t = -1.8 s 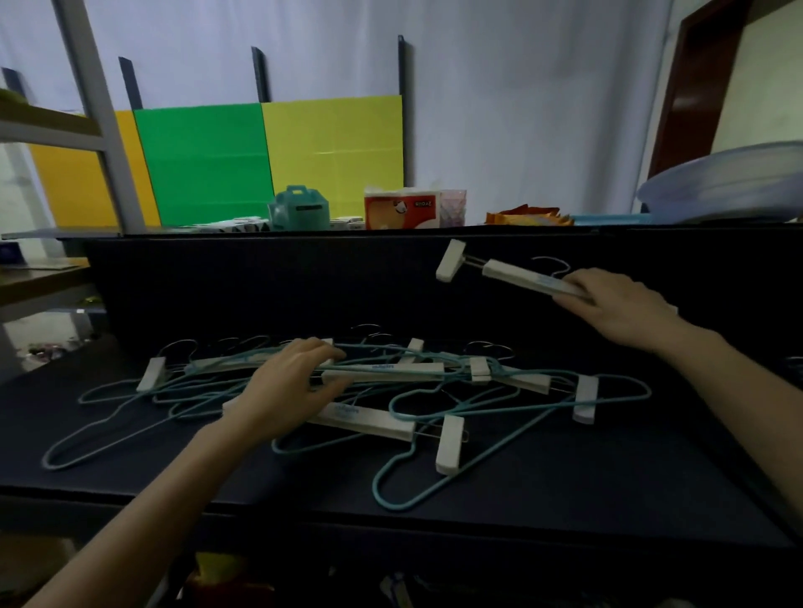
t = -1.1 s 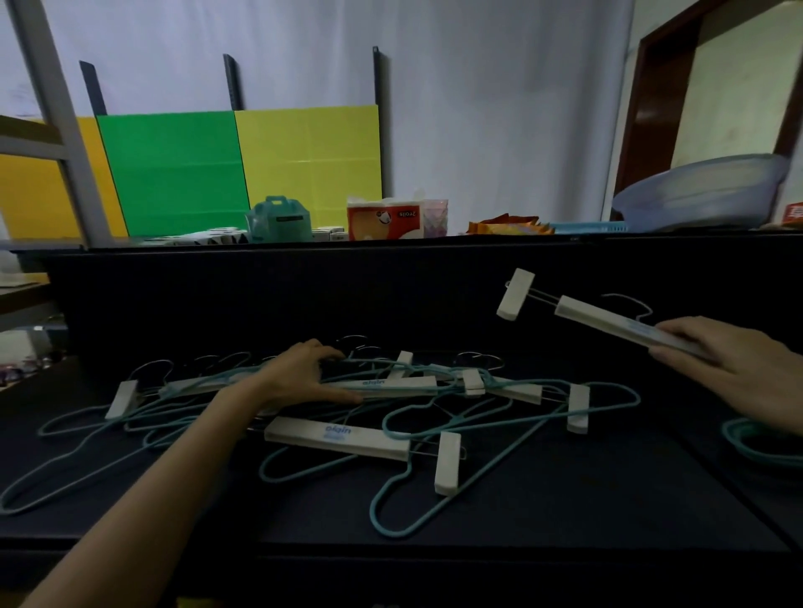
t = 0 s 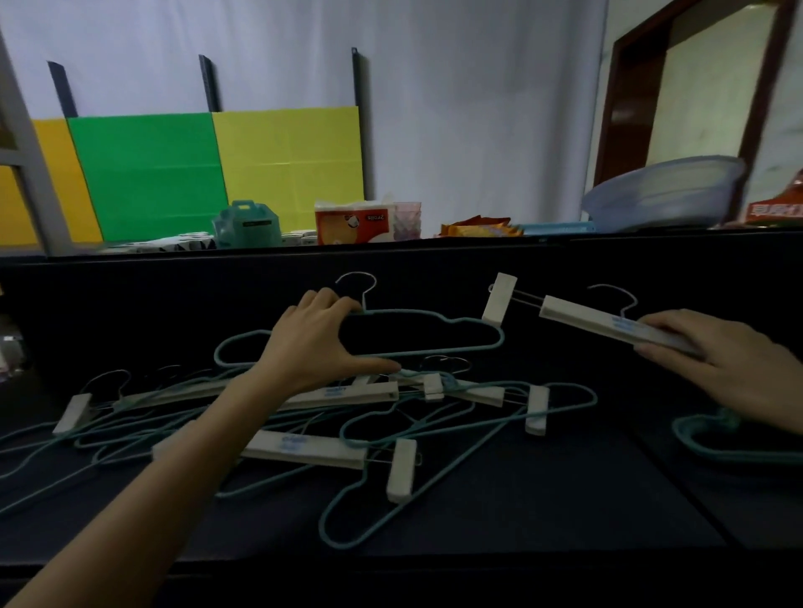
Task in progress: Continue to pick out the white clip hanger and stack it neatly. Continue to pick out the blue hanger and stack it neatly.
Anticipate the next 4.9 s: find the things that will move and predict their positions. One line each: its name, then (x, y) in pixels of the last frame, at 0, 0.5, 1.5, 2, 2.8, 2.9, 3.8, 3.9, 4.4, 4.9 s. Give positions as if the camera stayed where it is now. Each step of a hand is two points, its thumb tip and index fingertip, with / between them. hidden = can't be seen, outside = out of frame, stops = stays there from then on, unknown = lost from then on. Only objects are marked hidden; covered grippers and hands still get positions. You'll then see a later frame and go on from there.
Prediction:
white clip hanger: (622, 328) outside outside outside hidden hidden hidden hidden hidden hidden
teal blue hanger: (360, 335) (708, 388) outside outside outside outside hidden hidden hidden hidden
white clip hanger: (336, 394) (336, 394) (336, 394) (336, 394) (336, 394) (336, 394) (336, 394) (336, 394) (336, 398) (353, 349)
left hand: (396, 364)/(363, 303) (756, 432)/(646, 349) outside outside outside outside outside (430, 605)/(398, 585) (237, 464)/(230, 457) (148, 419)/(149, 415)
right hand: (657, 344)/(629, 326) outside outside outside outside outside (577, 420)/(547, 408) (512, 393)/(491, 385) (361, 402)/(377, 401) (367, 355)/(372, 343)

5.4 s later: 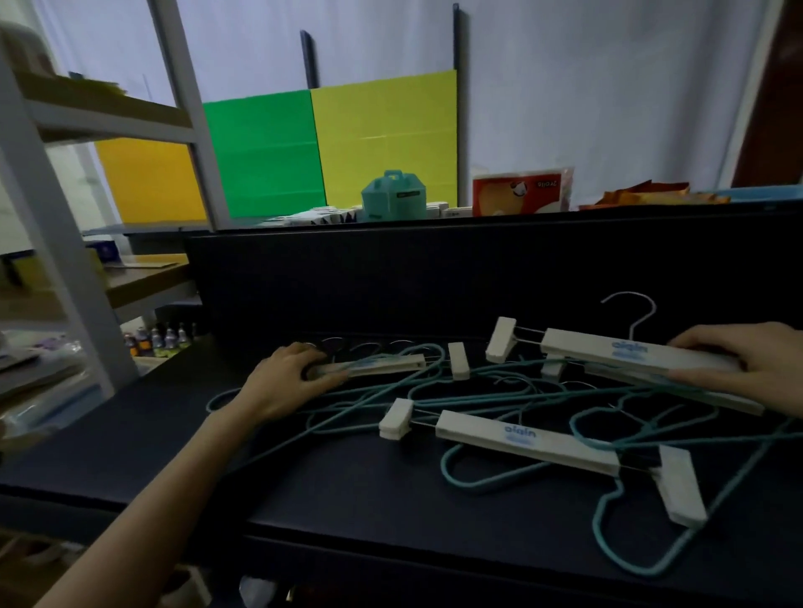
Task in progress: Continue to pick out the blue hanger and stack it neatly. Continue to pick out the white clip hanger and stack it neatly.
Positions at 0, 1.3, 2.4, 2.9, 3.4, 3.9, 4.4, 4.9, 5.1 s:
white clip hanger: (631, 353) outside hidden hidden outside outside stops
teal blue hanger: (326, 395) (511, 340) outside outside stops
left hand: (356, 372)/(327, 356) (556, 392)/(506, 296) outside outside outside outside outside unknown
right hand: (693, 372)/(656, 347) outside unknown

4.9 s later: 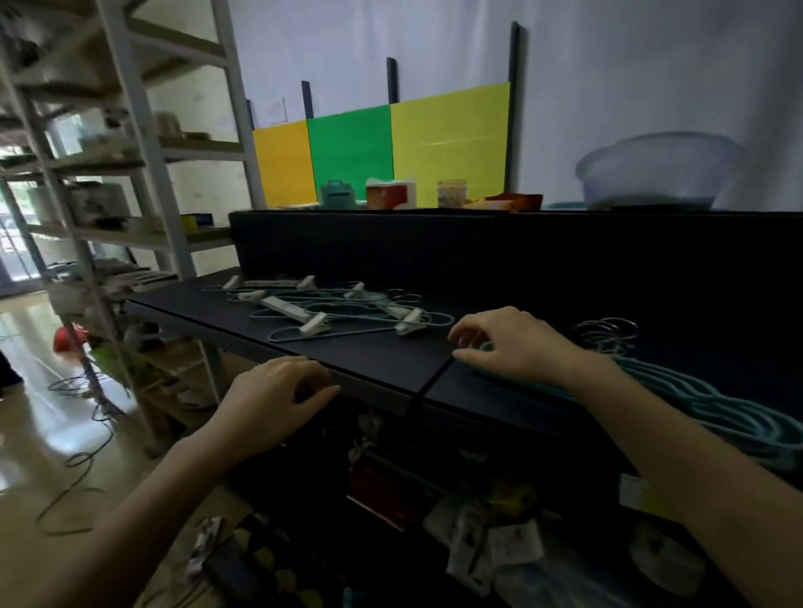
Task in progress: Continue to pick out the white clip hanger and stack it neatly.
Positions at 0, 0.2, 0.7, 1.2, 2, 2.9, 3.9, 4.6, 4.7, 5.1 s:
teal blue hanger: hidden hidden (341, 303) (341, 303) (338, 301) (346, 282) (498, 333) (563, 363) (571, 364) hidden
teal blue hanger: (413, 327) (413, 327) (413, 327) (413, 327) (406, 333) (404, 323) (702, 507) (704, 409) (668, 389) (598, 377)
left hand: (342, 383)/(338, 377) (287, 370)/(287, 366) (262, 314)/(263, 312) (289, 295)/(295, 280) (308, 294)/(329, 286) (319, 284)/(341, 267) (478, 344)/(500, 304) (561, 380)/(572, 343) (548, 357)/(554, 344) (461, 313)/(469, 313)
right hand: (448, 350)/(445, 337) (396, 334)/(399, 323) (356, 301)/(370, 290) (355, 303)/(381, 295) (346, 311)/(386, 296) (329, 302)/(385, 286) (556, 498)/(680, 449) (632, 405)/(702, 359) (608, 384)/(675, 347) (552, 365)/(595, 335)

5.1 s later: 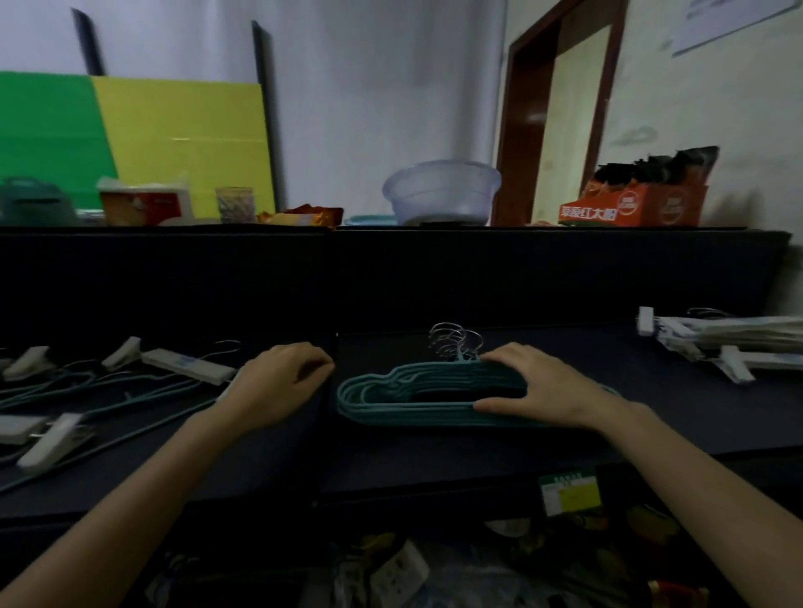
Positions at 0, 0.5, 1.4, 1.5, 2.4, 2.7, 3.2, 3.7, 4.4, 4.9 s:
white clip hanger: outside outside outside outside outside outside outside (167, 483) outside outside
white clip hanger: outside outside outside outside outside outside outside (113, 347) (634, 405) (775, 385)
left hand: (334, 362)/(338, 358) (169, 439)/(175, 428) outside outside outside outside outside (118, 347)/(136, 323) (629, 405)/(613, 376) outside/(776, 373)
right hand: (475, 402)/(474, 353) (341, 411)/(335, 383) outside outside outside/(35, 394) outside/(20, 396) outside/(3, 407) (172, 508)/(208, 461) outside outside

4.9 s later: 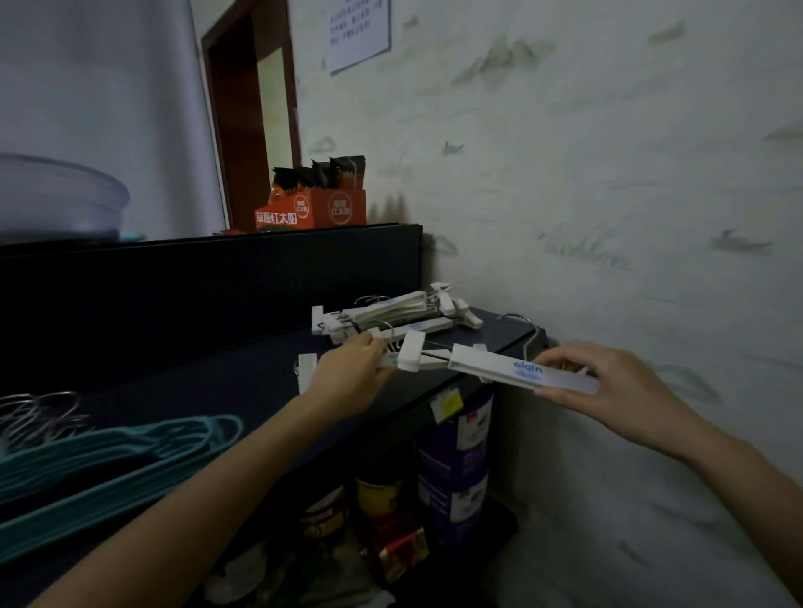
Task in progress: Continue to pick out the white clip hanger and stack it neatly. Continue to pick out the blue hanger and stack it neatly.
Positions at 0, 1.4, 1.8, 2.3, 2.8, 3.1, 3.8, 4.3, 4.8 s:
white clip hanger: (524, 372) (425, 320) (441, 320) hidden hidden hidden hidden hidden hidden
white clip hanger: (376, 361) (454, 329) (454, 329) hidden hidden hidden hidden hidden hidden
left hand: (393, 359)/(382, 348) (355, 347)/(348, 348) (234, 405)/(217, 419) unknown
right hand: (536, 394)/(528, 368) (416, 322)/(402, 309) (335, 346)/(319, 337) outside unknown

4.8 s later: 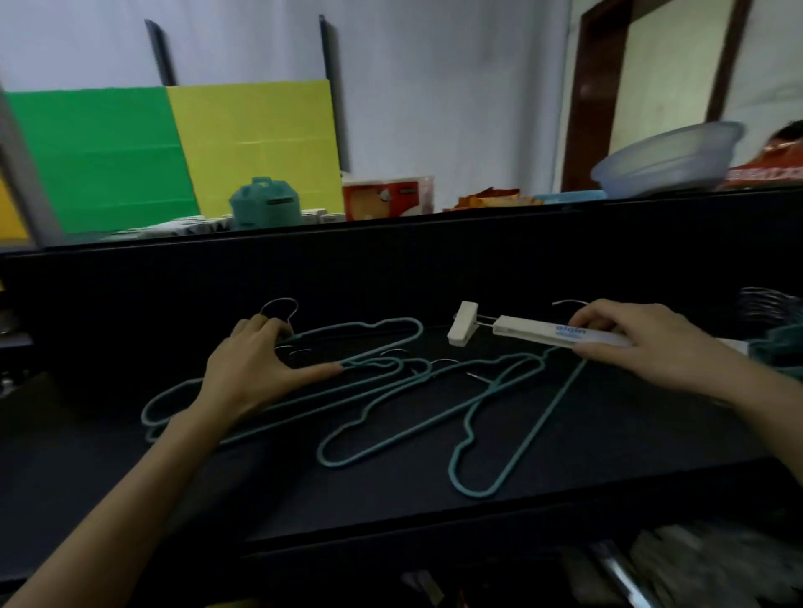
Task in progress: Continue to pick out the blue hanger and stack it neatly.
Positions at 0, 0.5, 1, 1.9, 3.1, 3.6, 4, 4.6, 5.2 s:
white clip hanger: (571, 335) outside outside outside outside outside hidden hidden hidden
teal blue hanger: (289, 364) (565, 355) outside outside outside outside outside outside hidden
left hand: (344, 365)/(293, 329) (676, 373)/(565, 317) outside outside outside outside outside outside (416, 479)/(383, 476)
right hand: (567, 345)/(562, 325) outside outside outside outside outside outside outside/(766, 413) (491, 374)/(470, 365)

